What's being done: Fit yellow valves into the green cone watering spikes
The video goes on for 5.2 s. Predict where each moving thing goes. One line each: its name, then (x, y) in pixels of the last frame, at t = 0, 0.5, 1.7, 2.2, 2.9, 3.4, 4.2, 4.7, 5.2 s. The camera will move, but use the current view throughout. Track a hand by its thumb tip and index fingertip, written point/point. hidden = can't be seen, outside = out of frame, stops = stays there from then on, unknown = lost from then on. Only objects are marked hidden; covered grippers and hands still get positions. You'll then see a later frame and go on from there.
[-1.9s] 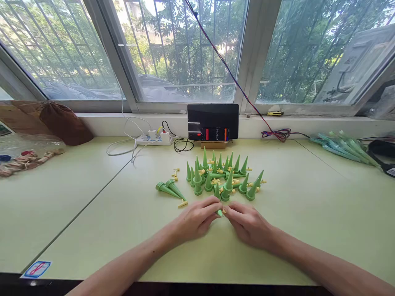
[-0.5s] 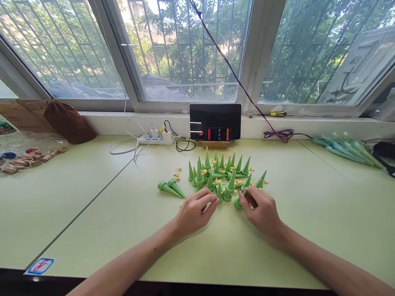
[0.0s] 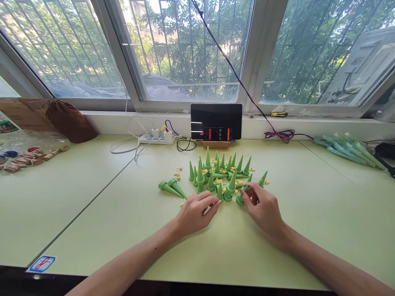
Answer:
green cone watering spike: (177, 188) hidden (180, 190) (180, 181) (182, 167) (176, 160) (179, 165) (194, 190) (203, 196)
small yellow valve: (182, 205) (182, 205) (182, 205) (182, 205) (182, 205) (182, 205) (182, 205) (185, 206) (198, 206)
left hand: (217, 201)/(218, 208) (191, 174)/(187, 186) (179, 175)/(179, 177) (178, 168)/(180, 169) (180, 169)/(185, 161) (180, 164)/(186, 164) (186, 169)/(188, 171) (197, 194)/(198, 199) (208, 196)/(208, 206)
right hand: (243, 190)/(243, 192) (238, 207)/(236, 212) (227, 219)/(229, 230) (228, 220)/(230, 230) (228, 220)/(230, 230) (228, 220)/(230, 230) (219, 228)/(222, 237) (188, 210)/(187, 217) (218, 225)/(209, 227)

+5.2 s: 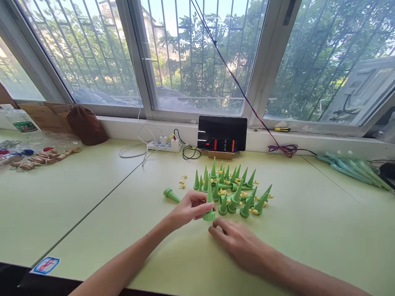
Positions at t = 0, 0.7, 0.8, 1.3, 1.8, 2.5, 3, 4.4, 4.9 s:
green cone watering spike: (209, 205) (215, 201) (216, 202) (219, 208) (217, 211) (219, 212) (218, 215) (214, 227) (214, 226)
small yellow valve: (205, 215) (230, 217) (232, 218) (233, 216) (232, 214) (229, 216) (227, 218) (224, 226) (227, 222)
left hand: (215, 205)/(214, 215) (219, 205)/(220, 210) (220, 206)/(221, 209) (223, 209)/(225, 209) (222, 205)/(222, 213) (223, 208)/(222, 210) (224, 210)/(219, 212) (218, 216)/(206, 224) (217, 206)/(206, 215)
right hand: (221, 237)/(213, 238) (235, 218)/(227, 221) (236, 217)/(229, 221) (239, 214)/(232, 218) (236, 215)/(231, 217) (233, 215)/(229, 220) (230, 216)/(227, 222) (225, 222)/(222, 228) (228, 218)/(227, 225)

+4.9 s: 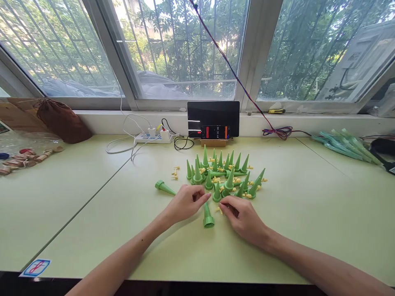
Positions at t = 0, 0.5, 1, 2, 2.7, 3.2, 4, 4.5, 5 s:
left hand: (210, 195)/(199, 204) (214, 235)/(211, 210) (209, 228)/(209, 216) (210, 227)/(210, 217) (213, 224)/(212, 216) (213, 223)/(212, 215) (212, 224)/(212, 212) stops
right hand: (221, 205)/(220, 212) (224, 202)/(222, 209) (220, 210)/(216, 211) (218, 213)/(214, 216) (218, 212)/(216, 214) (217, 211)/(216, 214) (221, 211)/(214, 214) stops

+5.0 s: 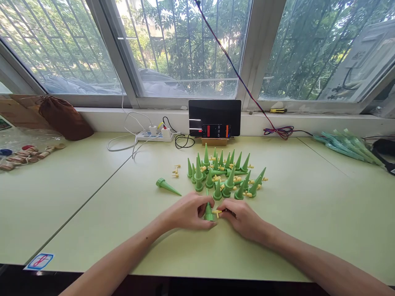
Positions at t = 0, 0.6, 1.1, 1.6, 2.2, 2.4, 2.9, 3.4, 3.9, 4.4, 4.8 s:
right hand: (221, 212)/(219, 217) (220, 210)/(223, 220) (221, 208)/(228, 221) (219, 211)/(215, 213) (219, 210)/(227, 223) (219, 210)/(230, 223) (220, 205)/(227, 221) (222, 207)/(218, 209) (222, 208)/(220, 214) (222, 209)/(226, 219) (222, 207)/(230, 221)

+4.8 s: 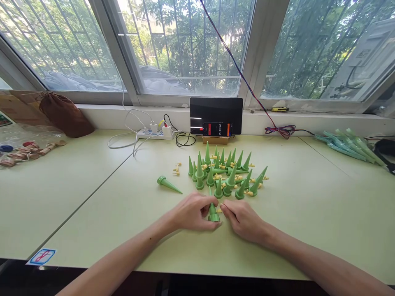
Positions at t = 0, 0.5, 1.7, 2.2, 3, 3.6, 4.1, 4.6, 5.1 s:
green cone watering spike: (213, 212) (212, 208) (211, 206) (212, 209) (213, 211) (214, 212) (213, 207) (211, 204) (212, 208)
left hand: (216, 223)/(216, 214) (216, 219)/(215, 208) (214, 218)/(215, 206) (216, 221)/(215, 208) (215, 222)/(216, 211) (219, 220)/(218, 212) (216, 214)/(217, 205) (214, 214)/(216, 203) (217, 218)/(217, 207)
right hand: (222, 205)/(231, 219) (222, 206)/(221, 213) (222, 203)/(219, 209) (221, 206)/(223, 216) (222, 208)/(232, 218) (222, 205)/(232, 218) (222, 202)/(224, 211) (223, 202)/(219, 204) (222, 206)/(220, 213)

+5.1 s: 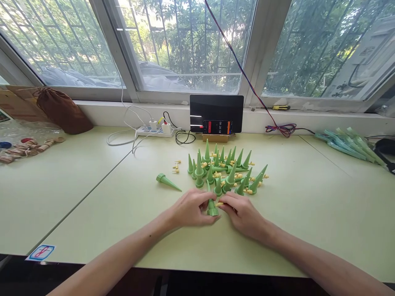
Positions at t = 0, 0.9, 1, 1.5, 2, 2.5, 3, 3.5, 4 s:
right hand: (222, 203)/(219, 211) (221, 202)/(230, 214) (222, 201)/(224, 211) (222, 204)/(220, 208) (223, 207)/(225, 215) (223, 207)/(230, 216) (222, 205)/(230, 216) (222, 205)/(230, 215) (221, 199)/(234, 213)

